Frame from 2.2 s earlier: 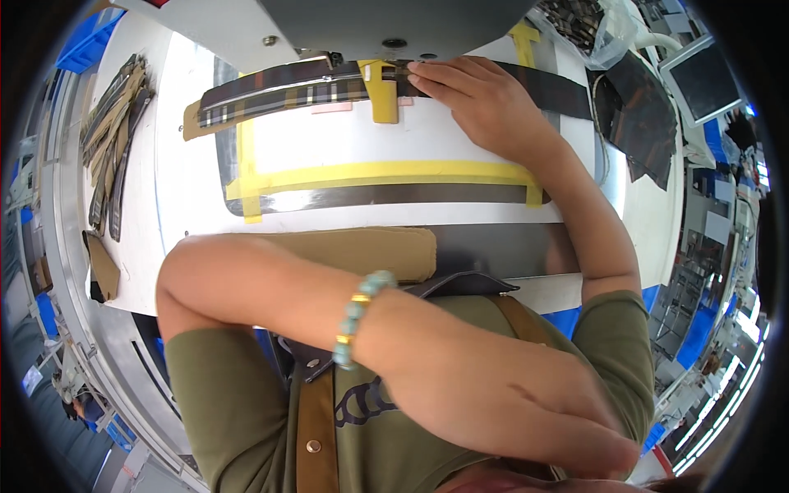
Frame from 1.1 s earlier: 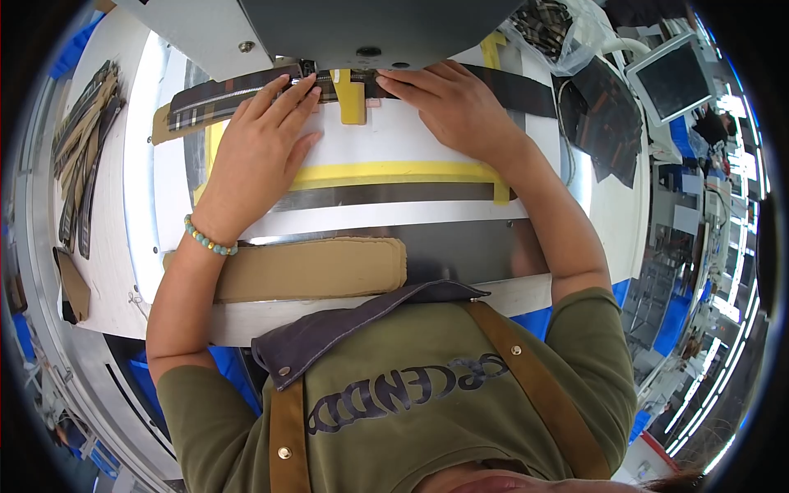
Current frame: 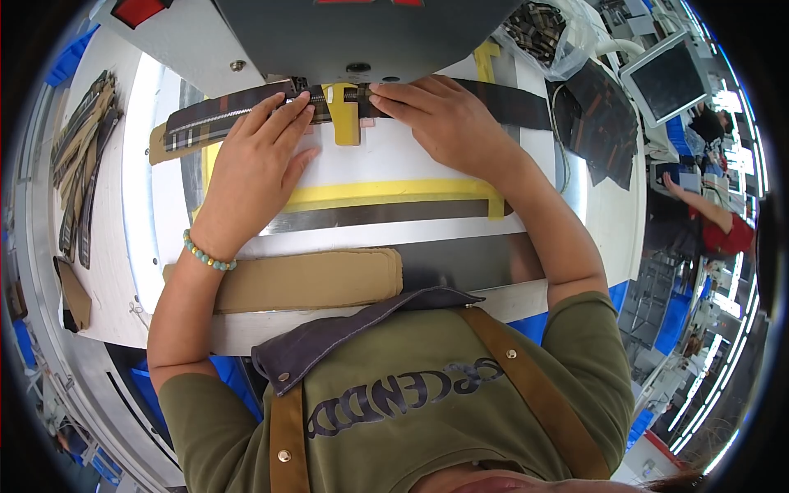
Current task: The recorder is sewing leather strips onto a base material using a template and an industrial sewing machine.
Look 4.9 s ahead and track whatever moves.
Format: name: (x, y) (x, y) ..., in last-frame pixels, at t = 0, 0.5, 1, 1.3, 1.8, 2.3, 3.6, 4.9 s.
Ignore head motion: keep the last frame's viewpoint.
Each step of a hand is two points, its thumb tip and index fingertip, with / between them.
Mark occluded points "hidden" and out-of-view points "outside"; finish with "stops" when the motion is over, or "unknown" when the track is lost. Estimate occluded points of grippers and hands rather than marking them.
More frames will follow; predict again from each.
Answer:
dark plaid zippered strip with tan backing: (317, 104) (318, 103) (317, 104) (317, 101) (312, 124) (374, 219) (366, 209) (286, 227)
left hand: (301, 151)/(307, 107) (302, 152)/(307, 109) (289, 147)/(306, 109) (269, 147)/(301, 98) (280, 141)/(301, 103) (344, 216)/(373, 182) (349, 214)/(363, 202) unknown
right hand: (407, 118)/(379, 101) (408, 121)/(380, 102) (401, 126)/(383, 104) (403, 121)/(384, 98) (395, 122)/(387, 115) (417, 248)/(422, 235) (372, 163)/(357, 149) (408, 250)/(390, 237)

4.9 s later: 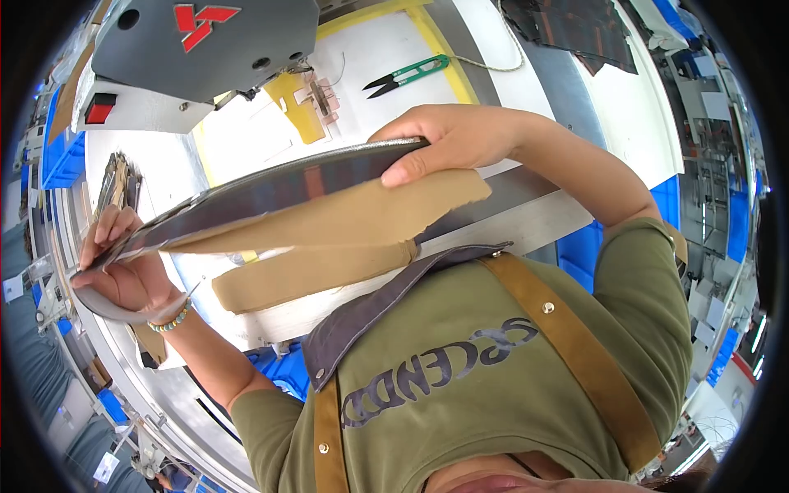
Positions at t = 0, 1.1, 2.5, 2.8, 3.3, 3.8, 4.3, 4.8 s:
dark plaid zippered strip with tan backing: (271, 203) (237, 185) (236, 153) (242, 152) (241, 147) (233, 147) (242, 142) (244, 142)
left hand: (72, 291)/(83, 278) (277, 171)/(262, 170) (264, 126)/(257, 126) (264, 126)/(257, 126) (248, 154)/(236, 128) (227, 124)/(232, 120) (260, 124)/(255, 118) (261, 125)/(260, 114)
right hand: (379, 186)/(377, 184) (327, 153)/(308, 140) (367, 93)/(354, 90) (361, 116)/(329, 109) (361, 119)/(332, 112) (362, 114)/(332, 110) (371, 107)/(335, 103) (365, 111)/(335, 107)

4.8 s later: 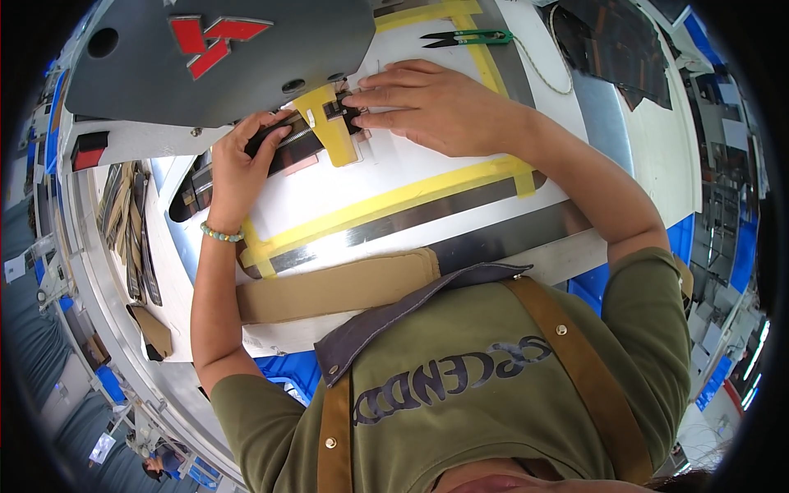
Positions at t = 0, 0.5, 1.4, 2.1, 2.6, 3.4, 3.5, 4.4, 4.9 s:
left hand: (281, 131)/(280, 119) (306, 167)/(302, 130) (312, 172)/(300, 129) (311, 176)/(299, 129) stops
right hand: (398, 128)/(365, 121) (397, 128)/(367, 118) (394, 131)/(362, 110) (396, 143)/(367, 114) (395, 150)/(367, 119) (396, 122)/(370, 95) (395, 129)/(368, 104) (392, 143)/(364, 119) (392, 126)/(363, 92)

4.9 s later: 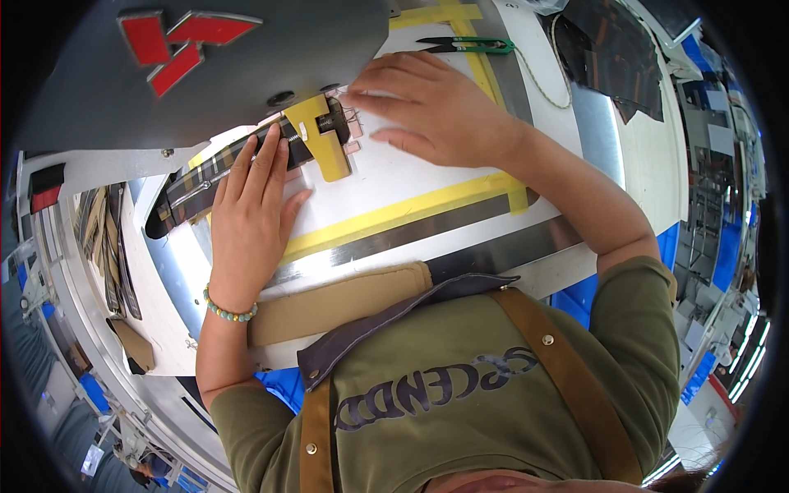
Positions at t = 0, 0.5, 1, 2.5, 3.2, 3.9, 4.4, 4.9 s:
dark plaid zippered strip with tan backing: (228, 169) (225, 167) (214, 179) (219, 182) (222, 176) (220, 175) stops
small plaid leather tab: hidden hidden outside (330, 127) (325, 123) (324, 123) (325, 123) (329, 119)
left hand: (292, 193)/(281, 140) (288, 191)/(274, 145) (276, 188)/(266, 154) (310, 190)/(305, 173) (316, 186)/(317, 128) (323, 182)/(316, 134) (323, 180)/(318, 128) (330, 176)/(317, 126)
right hand: (379, 138)/(350, 101) (443, 28)/(427, 3) outside (378, 134)/(360, 124) (357, 136)/(351, 128) (373, 152)/(342, 127) (372, 155)/(344, 130) (367, 139)/(352, 86)

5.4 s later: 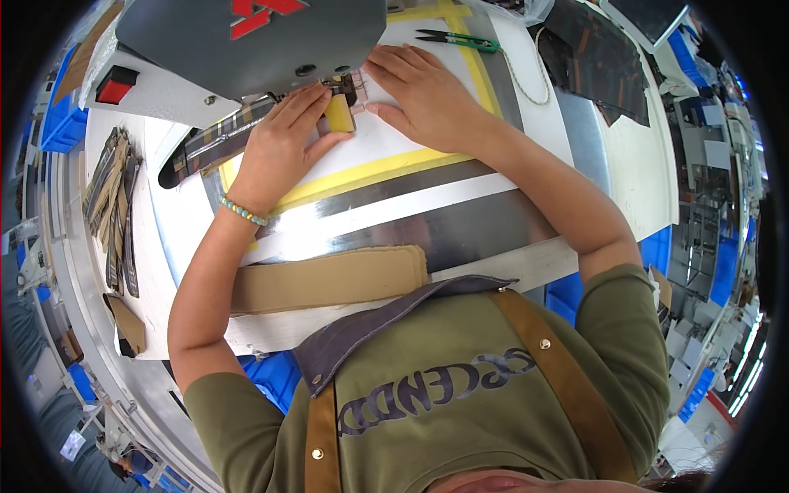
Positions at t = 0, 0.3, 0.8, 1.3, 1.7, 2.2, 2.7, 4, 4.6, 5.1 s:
dark plaid zippered strip with tan backing: (237, 131) (233, 129) (233, 145) (247, 149) (232, 156) (242, 172) (258, 157) (267, 128) (261, 139) (306, 149)
yellow-taped sewing template: (350, 143) (350, 135) (352, 158) stops
small plaid leather tab: (341, 89) (341, 83) (338, 102) (334, 108) (334, 108) (334, 108) (334, 108) hidden hidden hidden
left hand: (339, 136)/(326, 95) (338, 131)/(321, 92) (330, 156)/(324, 113) (184, 164)/(166, 154) (142, 195)/(135, 194) (392, 270)/(394, 250) (357, 211)/(364, 192) (337, 161)/(353, 116) (346, 160)/(352, 117) (326, 143)/(328, 109)
right hand: (373, 107)/(368, 64) (373, 102)/(370, 60) (379, 118)/(372, 79) (387, 118)/(375, 83) (389, 105)/(381, 85) (366, 196)/(348, 198) (370, 148)/(364, 145) (360, 94)/(369, 83) (410, 90)/(378, 98) (415, 108)/(365, 118)

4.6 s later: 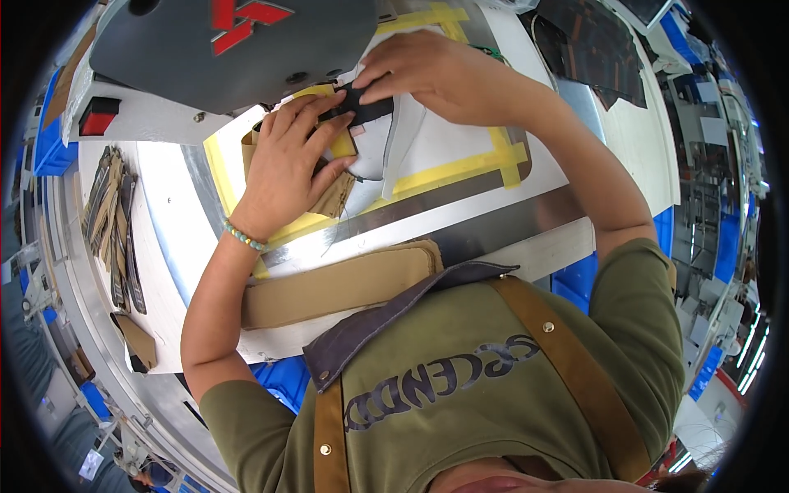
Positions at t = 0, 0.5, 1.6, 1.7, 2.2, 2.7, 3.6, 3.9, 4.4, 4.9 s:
dark plaid zippered strip with tan backing: (256, 148) (302, 154) (309, 145) (311, 143) (305, 136) (304, 154) (327, 175) (335, 179) (324, 180) (323, 179)
yellow-taped sewing template: (353, 163) (353, 163) (348, 135) (349, 132) (345, 130) (350, 149) (358, 160) stops
left hand: (344, 162)/(347, 118) (323, 146)/(322, 111) (312, 126)/(312, 95) (315, 122)/(314, 90) (301, 89)/(284, 83) (307, 111)/(305, 110) (334, 126)/(328, 111) (347, 143)/(348, 105) (337, 129)/(319, 90) (320, 147)/(324, 100)
right hand: (404, 87)/(373, 97) (410, 103)/(361, 118) (397, 81)/(354, 91) (397, 77)/(355, 85) (389, 81)/(354, 78) (391, 110)/(349, 109) (399, 111)/(359, 111) stops

